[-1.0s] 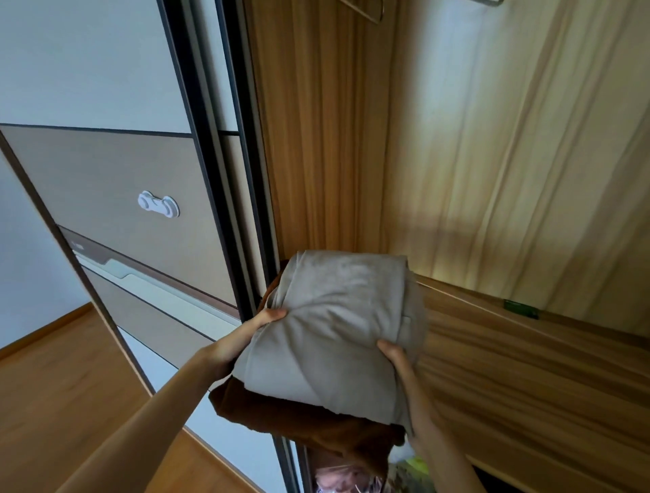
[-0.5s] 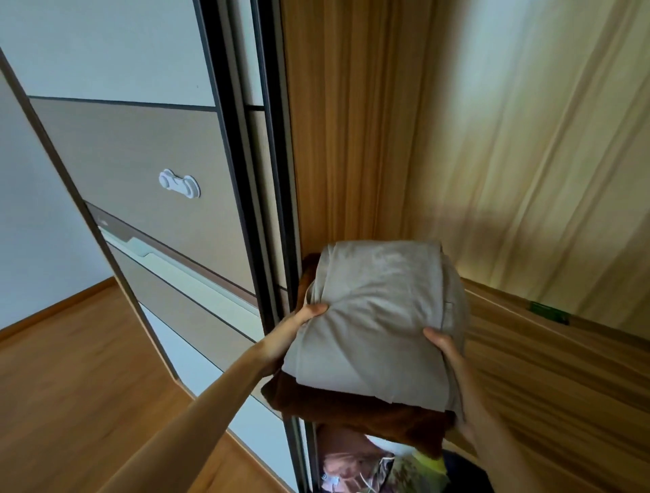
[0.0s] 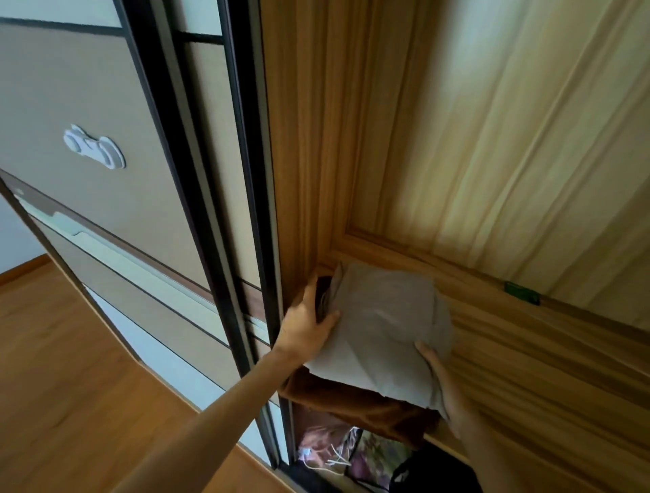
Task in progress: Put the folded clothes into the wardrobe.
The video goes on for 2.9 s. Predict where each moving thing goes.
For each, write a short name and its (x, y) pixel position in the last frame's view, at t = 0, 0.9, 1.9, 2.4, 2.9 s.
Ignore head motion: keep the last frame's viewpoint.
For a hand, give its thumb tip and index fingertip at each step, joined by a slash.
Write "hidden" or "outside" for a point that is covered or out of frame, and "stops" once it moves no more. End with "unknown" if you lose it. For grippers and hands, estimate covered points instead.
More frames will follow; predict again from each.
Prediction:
stack of folded gray and brown clothes: (374, 344) (376, 341) (366, 329) (344, 283) (365, 257)
left hand: (340, 309)/(318, 274) (310, 342)/(319, 310) (247, 329)/(269, 272) (256, 325)/(270, 271) (316, 293)/(331, 246)
right hand: (419, 346)/(407, 351) (369, 479)/(387, 362) (352, 454)/(373, 353) (327, 367)/(346, 301) (340, 328)/(363, 269)

